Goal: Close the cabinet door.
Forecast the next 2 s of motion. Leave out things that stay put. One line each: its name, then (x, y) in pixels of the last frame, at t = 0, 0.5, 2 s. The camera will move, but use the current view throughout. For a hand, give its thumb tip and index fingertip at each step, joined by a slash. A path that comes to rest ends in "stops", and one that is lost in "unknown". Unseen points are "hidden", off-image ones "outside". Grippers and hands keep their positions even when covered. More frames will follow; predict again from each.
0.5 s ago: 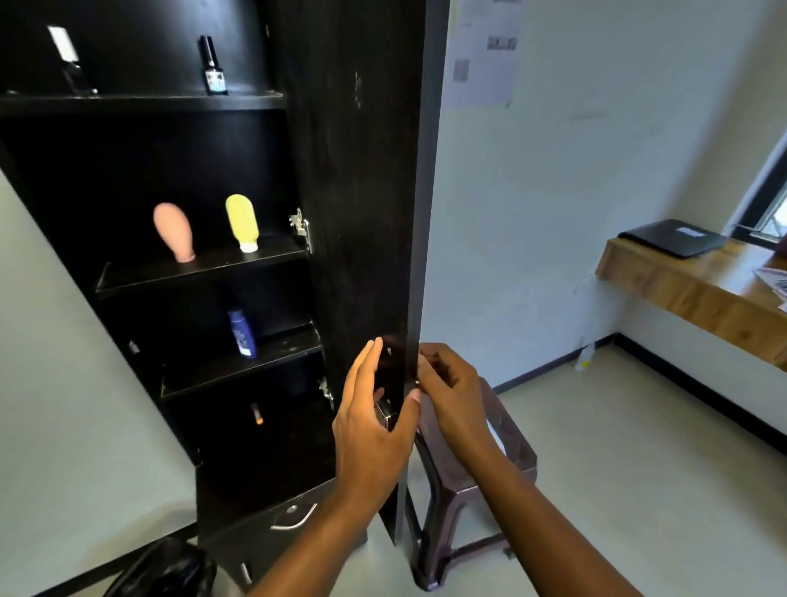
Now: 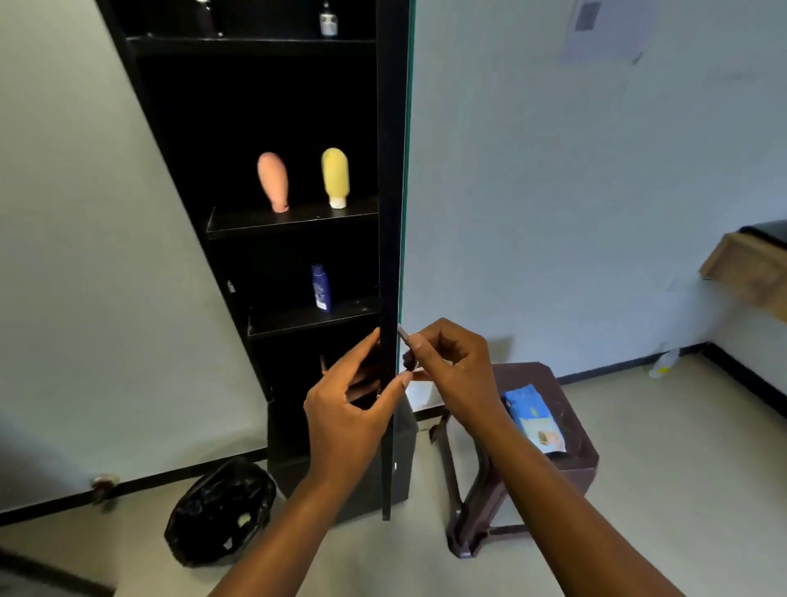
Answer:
black cabinet door with mirror: (393, 234) (280, 194) (298, 177)
left hand: (408, 377)/(375, 329) (243, 333)/(225, 308) (202, 245)/(199, 247)
right hand: (414, 335)/(412, 347) (267, 315)/(263, 315) (215, 241)/(221, 248)

